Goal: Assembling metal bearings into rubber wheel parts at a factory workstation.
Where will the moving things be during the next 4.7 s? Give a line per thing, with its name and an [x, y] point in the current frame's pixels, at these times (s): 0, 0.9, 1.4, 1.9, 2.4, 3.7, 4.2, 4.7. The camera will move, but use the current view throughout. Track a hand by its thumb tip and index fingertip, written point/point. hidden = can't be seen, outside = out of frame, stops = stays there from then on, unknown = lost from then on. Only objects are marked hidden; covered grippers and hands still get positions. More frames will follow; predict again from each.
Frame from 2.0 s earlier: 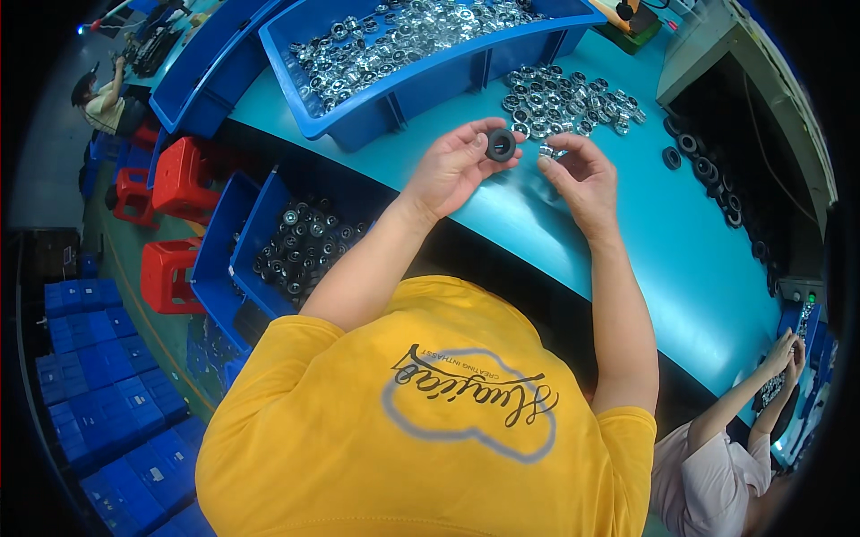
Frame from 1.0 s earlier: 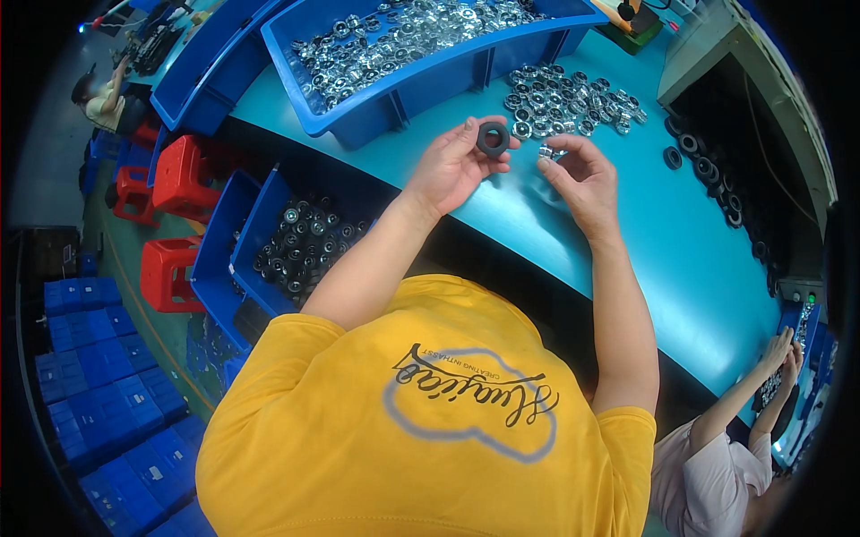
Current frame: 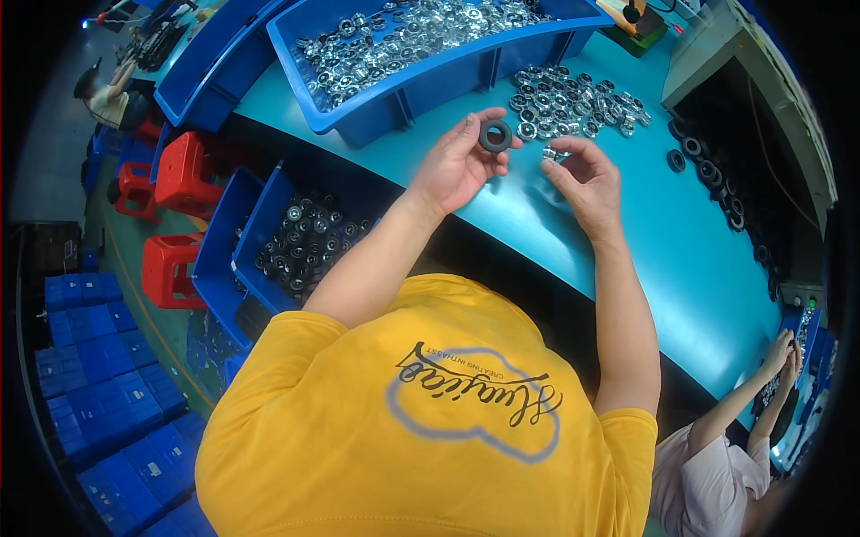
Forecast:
black rubber tire: [494, 136] [491, 136] [501, 144] [521, 151] [521, 151] [525, 158] [517, 150] [516, 150]
left hand: [468, 113]/[503, 114] [455, 108]/[505, 119] [519, 164]/[516, 128] [530, 174]/[532, 134] [529, 174]/[532, 134] [536, 183]/[539, 145] [526, 173]/[526, 135] [524, 172]/[524, 134]

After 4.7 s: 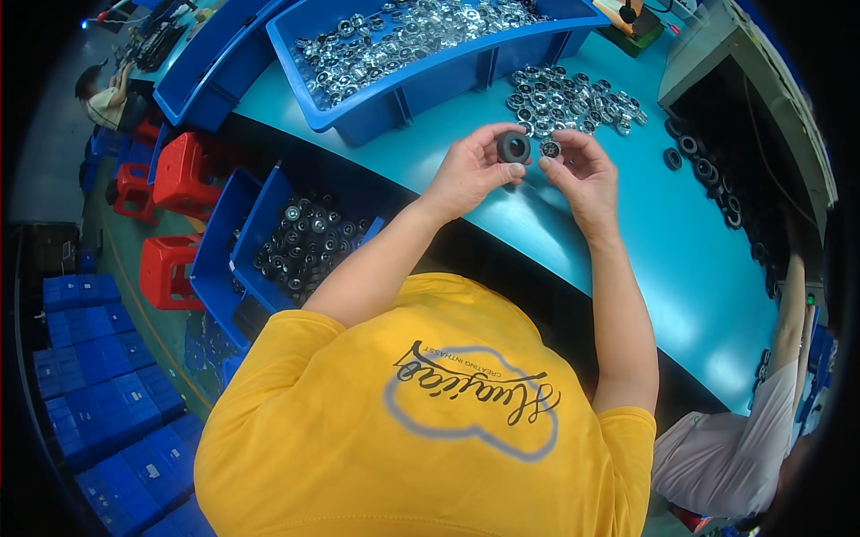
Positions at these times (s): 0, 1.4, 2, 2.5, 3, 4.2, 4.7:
shiny metal bearing hub: [550, 149] [549, 151] [551, 152] [549, 153] [537, 158] [515, 163] [520, 165]
left hand: [522, 169]/[522, 132] [519, 165]/[525, 132] [511, 159]/[521, 133] [511, 160]/[523, 132] [526, 174]/[532, 140] [525, 172]/[529, 151] [534, 172]/[541, 151]
right hand: [542, 165]/[551, 141] [540, 166]/[546, 140] [543, 165]/[552, 143] [541, 166]/[550, 144] [531, 174]/[541, 148] [530, 169]/[525, 154] [533, 162]/[530, 163]

